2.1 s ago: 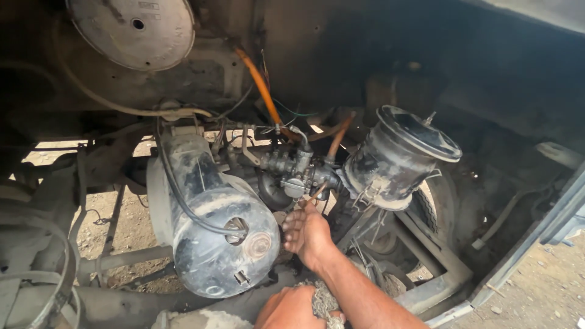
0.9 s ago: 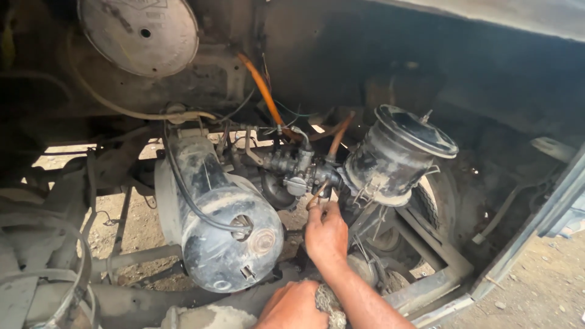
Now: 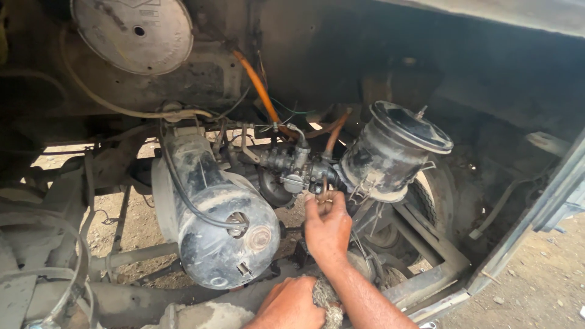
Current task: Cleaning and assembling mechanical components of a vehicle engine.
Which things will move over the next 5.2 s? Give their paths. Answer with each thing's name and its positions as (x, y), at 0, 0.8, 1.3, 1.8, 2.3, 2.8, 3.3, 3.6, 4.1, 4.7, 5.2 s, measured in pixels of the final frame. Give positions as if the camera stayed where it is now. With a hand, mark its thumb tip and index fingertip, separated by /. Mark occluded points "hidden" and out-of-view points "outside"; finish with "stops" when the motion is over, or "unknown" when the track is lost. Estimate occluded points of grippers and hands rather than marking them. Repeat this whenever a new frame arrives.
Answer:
left hand: (335, 312)/(316, 298) (332, 308)/(317, 298) (333, 313)/(313, 297) (337, 311)/(317, 298) (337, 309)/(322, 300) (338, 312)/(323, 301) (326, 308)/(319, 297) (323, 307)/(316, 298) (334, 309)/(317, 300) (340, 311)/(324, 302) (336, 313)/(318, 302)
right hand: (312, 196)/(318, 204) (312, 200)/(316, 215) (311, 190)/(316, 205) (305, 210)/(311, 218) (312, 208)/(308, 213) (316, 211)/(305, 214) (305, 210)/(319, 204) (313, 208)/(321, 208) (322, 206)/(326, 213) (321, 199)/(326, 208) (320, 193)/(325, 204)

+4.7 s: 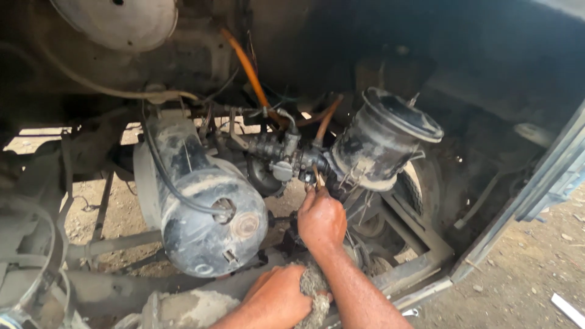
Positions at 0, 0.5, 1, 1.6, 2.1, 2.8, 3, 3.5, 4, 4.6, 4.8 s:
grey cotton waste rag with blue and red threads: (314, 294) (313, 287) (314, 282) (315, 285) stops
thin brown carburetor tube: (317, 177) (317, 175) (311, 170) (310, 176) (306, 181) (304, 180) (303, 182) (313, 178) (316, 180) (319, 175) (318, 175)
left hand: (327, 297)/(311, 289) (323, 300)/(305, 290) (322, 299)/(298, 283) (323, 301)/(303, 287) (324, 300)/(311, 287) (323, 301)/(305, 289) (325, 300)/(302, 291) (322, 297)/(300, 286) (322, 295)/(305, 288) stops
right hand: (311, 188)/(316, 197) (310, 182)/(314, 193) (313, 174)/(315, 177) (302, 189)/(316, 160) (307, 182)/(315, 162) (310, 173)/(316, 162) (306, 175)/(317, 162) (299, 198)/(304, 193) (310, 194)/(313, 197) (312, 180)/(315, 190) (312, 180)/(316, 191)

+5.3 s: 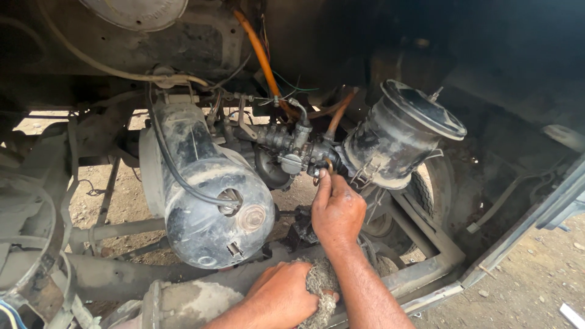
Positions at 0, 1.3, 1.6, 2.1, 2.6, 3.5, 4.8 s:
right hand: (324, 171)/(326, 184) (331, 175)/(315, 178) (324, 181)/(313, 178) (310, 185)/(307, 182) (310, 191)/(315, 194) (310, 185)/(303, 196) (316, 172)/(318, 194)

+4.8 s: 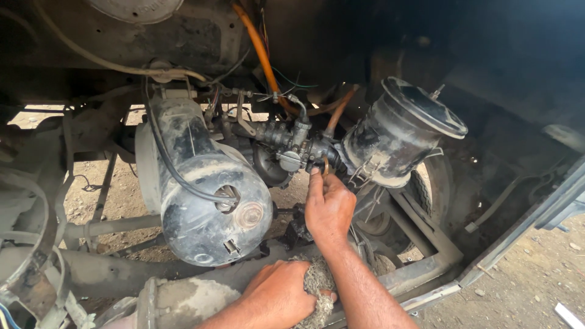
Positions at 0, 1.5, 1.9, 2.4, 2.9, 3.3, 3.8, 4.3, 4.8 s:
right hand: (316, 170)/(318, 192) (307, 175)/(308, 178) (315, 170)/(314, 176) (305, 176)/(311, 170) (302, 181)/(312, 168) (300, 182)/(315, 168) (305, 185)/(313, 181) (309, 183)/(319, 184) (308, 183)/(335, 159)

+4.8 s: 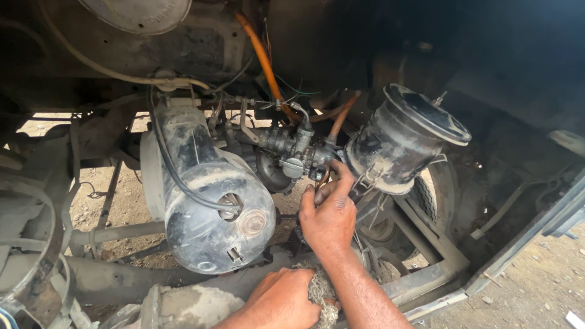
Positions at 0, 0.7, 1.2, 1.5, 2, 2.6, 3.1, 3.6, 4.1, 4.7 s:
grey cotton waste rag with blue and red threads: (322, 295) (321, 298) (320, 303) (321, 295) (322, 297) (318, 285) (317, 249) (300, 189) (308, 200) (334, 269)
left hand: (329, 307)/(305, 292) (310, 305)/(306, 291) (306, 306)/(299, 292) (328, 307)/(306, 294) (334, 308)/(307, 294) (312, 293)/(311, 266) (329, 253)/(310, 224) (302, 247)/(298, 225) (303, 252)/(308, 236) (310, 261)/(316, 255)
right hand: (310, 189)/(337, 165) (309, 188)/(325, 176) (301, 198)/(317, 173) (308, 189)/(319, 192) (316, 189)/(336, 164) (326, 227)/(346, 200) (331, 218)/(336, 204) (308, 171)/(319, 163) (320, 197)/(325, 183) (339, 256)/(347, 243)

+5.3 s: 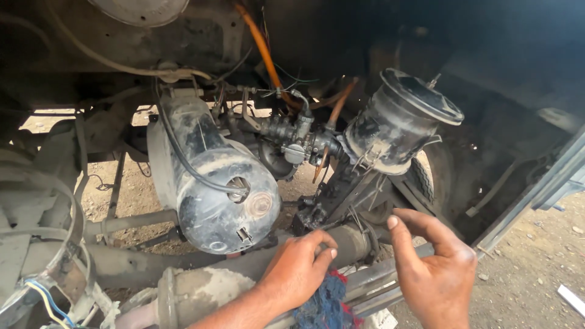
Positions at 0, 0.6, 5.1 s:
left hand: (332, 253)/(330, 249) (318, 222)/(323, 236) (177, 293)/(168, 291)
right hand: (392, 221)/(399, 211) (340, 254)/(343, 245) (342, 265)/(346, 253)

